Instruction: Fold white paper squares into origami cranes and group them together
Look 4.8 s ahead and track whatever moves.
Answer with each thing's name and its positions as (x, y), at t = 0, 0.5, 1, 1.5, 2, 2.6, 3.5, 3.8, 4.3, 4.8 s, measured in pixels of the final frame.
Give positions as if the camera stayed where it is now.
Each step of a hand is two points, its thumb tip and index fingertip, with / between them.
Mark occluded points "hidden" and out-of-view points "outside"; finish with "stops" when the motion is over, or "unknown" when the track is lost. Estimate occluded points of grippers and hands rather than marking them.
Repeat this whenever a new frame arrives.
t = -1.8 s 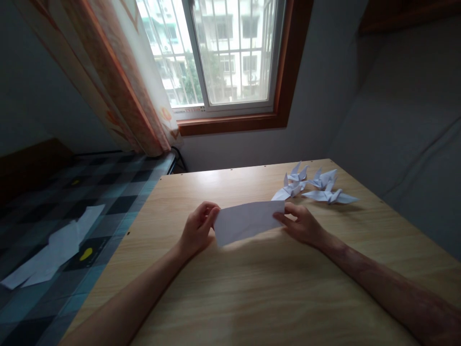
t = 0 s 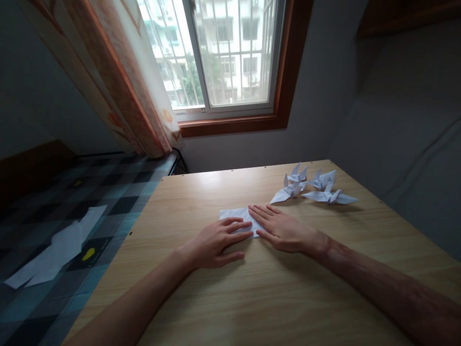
white origami paper sheet: (243, 222) (250, 224) (246, 217) (250, 219) (253, 219) (259, 225) (246, 229) (247, 229) stops
left hand: (242, 258)/(258, 235) (245, 256)/(254, 235) (243, 243)/(244, 222) (235, 241)/(241, 239) (238, 223)/(237, 225) (239, 237)/(252, 229) (245, 244)/(250, 222) (246, 244)/(248, 223) (246, 242)/(246, 223) (245, 241)/(244, 223)
right hand: (257, 234)/(246, 213) (264, 239)/(251, 216) (264, 247)/(248, 233) (264, 244)/(250, 229) (269, 218)/(269, 209) (267, 222)/(266, 201) (262, 246)/(247, 224) (261, 251)/(247, 223) (269, 235)/(256, 232) (276, 232)/(279, 241)

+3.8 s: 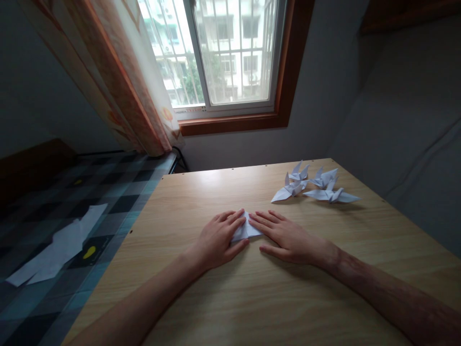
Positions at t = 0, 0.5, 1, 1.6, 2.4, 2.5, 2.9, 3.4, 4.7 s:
white origami paper sheet: (247, 227) (248, 226) (250, 226) (246, 224) (248, 219) (249, 219) (249, 220) (249, 220) (253, 217)
left hand: (246, 242)/(248, 222) (247, 240)/(246, 221) (245, 239)/(244, 221) (231, 227)/(239, 218) (233, 217)/(244, 211) (234, 218)/(245, 213) (242, 229)/(245, 219) (248, 229)/(247, 221) (246, 218)/(250, 221)
right hand: (261, 250)/(247, 221) (270, 233)/(256, 231) (277, 231)/(279, 239) (276, 216)/(279, 220) (265, 214)/(252, 208) (266, 216)/(250, 210) (258, 229)/(245, 208) (253, 237)/(247, 211) (264, 212)/(259, 197)

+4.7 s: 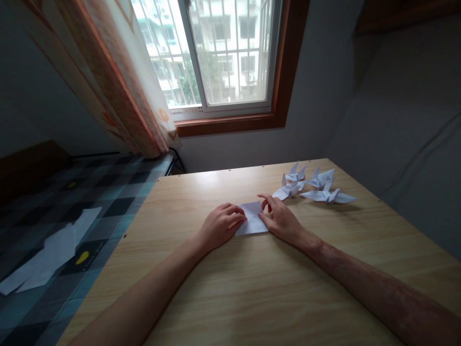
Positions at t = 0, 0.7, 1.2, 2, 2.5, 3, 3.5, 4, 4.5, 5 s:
left hand: (243, 220)/(247, 223) (238, 223)/(250, 214) (238, 223)/(250, 210) (237, 224)/(249, 211) (237, 224)/(251, 210) (245, 222)/(238, 213) (245, 221)/(245, 217) (244, 221)/(250, 207) (246, 224)/(251, 214) (246, 224)/(246, 212)
right hand: (262, 214)/(256, 199) (258, 220)/(244, 207) (255, 240)/(248, 213) (256, 233)/(245, 221) (263, 225)/(256, 228) (256, 223)/(252, 225) (256, 224)/(251, 225) (258, 220)/(249, 214) (258, 222)/(248, 220) (258, 224)/(243, 215)

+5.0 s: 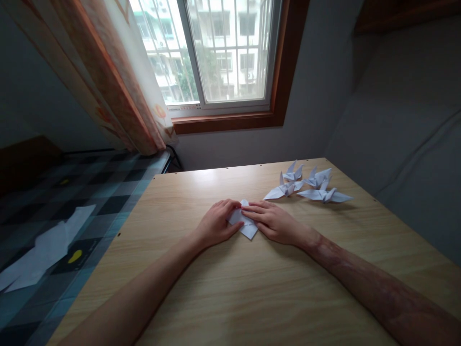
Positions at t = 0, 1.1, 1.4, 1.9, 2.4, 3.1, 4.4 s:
left hand: (242, 223)/(242, 211) (246, 234)/(246, 222) (244, 233)/(245, 225) (235, 217)/(238, 219) (236, 242)/(244, 232) (239, 231)/(237, 224) (242, 221)/(242, 221)
right hand: (254, 223)/(239, 214) (254, 225)/(245, 217) (253, 227)/(247, 215) (252, 234)/(243, 216) (257, 227)/(247, 217) (252, 236)/(243, 220) (255, 223)/(252, 223)

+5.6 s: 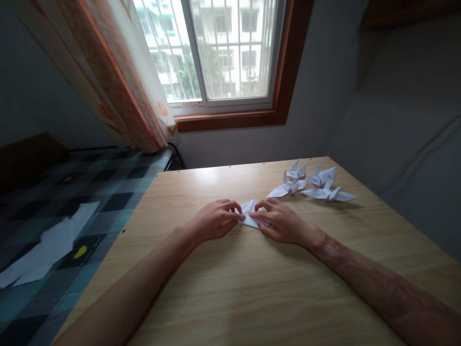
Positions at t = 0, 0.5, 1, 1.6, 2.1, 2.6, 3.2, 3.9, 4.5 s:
left hand: (237, 221)/(246, 222) (248, 231)/(244, 218) (236, 229)/(240, 230) (239, 224)/(241, 222) (239, 222)/(247, 218) (238, 221)/(247, 214) (237, 217)/(244, 213) (235, 204)/(232, 204) (236, 206)/(235, 209)
right hand: (259, 224)/(249, 219) (258, 228)/(246, 218) (255, 233)/(250, 221) (258, 229)/(257, 230) (260, 223)/(261, 229) (259, 224)/(261, 228) (258, 227)/(245, 216) (256, 242)/(244, 225) (256, 241)/(243, 224)

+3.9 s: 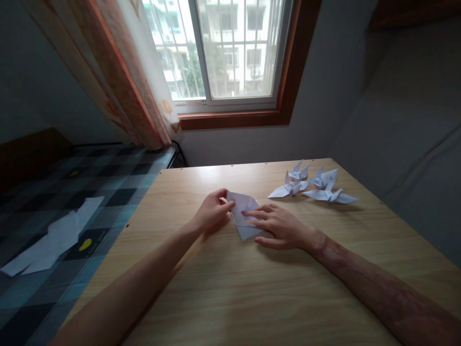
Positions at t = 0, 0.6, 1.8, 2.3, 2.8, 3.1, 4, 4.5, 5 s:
white origami paper sheet: (245, 216) (246, 216) (245, 216) (243, 216) (240, 218) (240, 220) (244, 219) (246, 224) (249, 228)
left hand: (237, 203)/(233, 203) (238, 205)/(236, 208) (241, 202)/(240, 211) (232, 200)/(231, 205) (238, 207)/(234, 204) (234, 207)/(230, 205) (236, 214)/(236, 205) (243, 212)/(239, 201) (250, 234)/(240, 218)
right hand: (256, 241)/(245, 224) (256, 240)/(244, 222) (254, 241)/(242, 216) (252, 241)/(242, 221) (254, 233)/(244, 228) (254, 234)/(244, 229) (256, 237)/(244, 222) (255, 220)/(250, 220) (253, 225)/(250, 219)

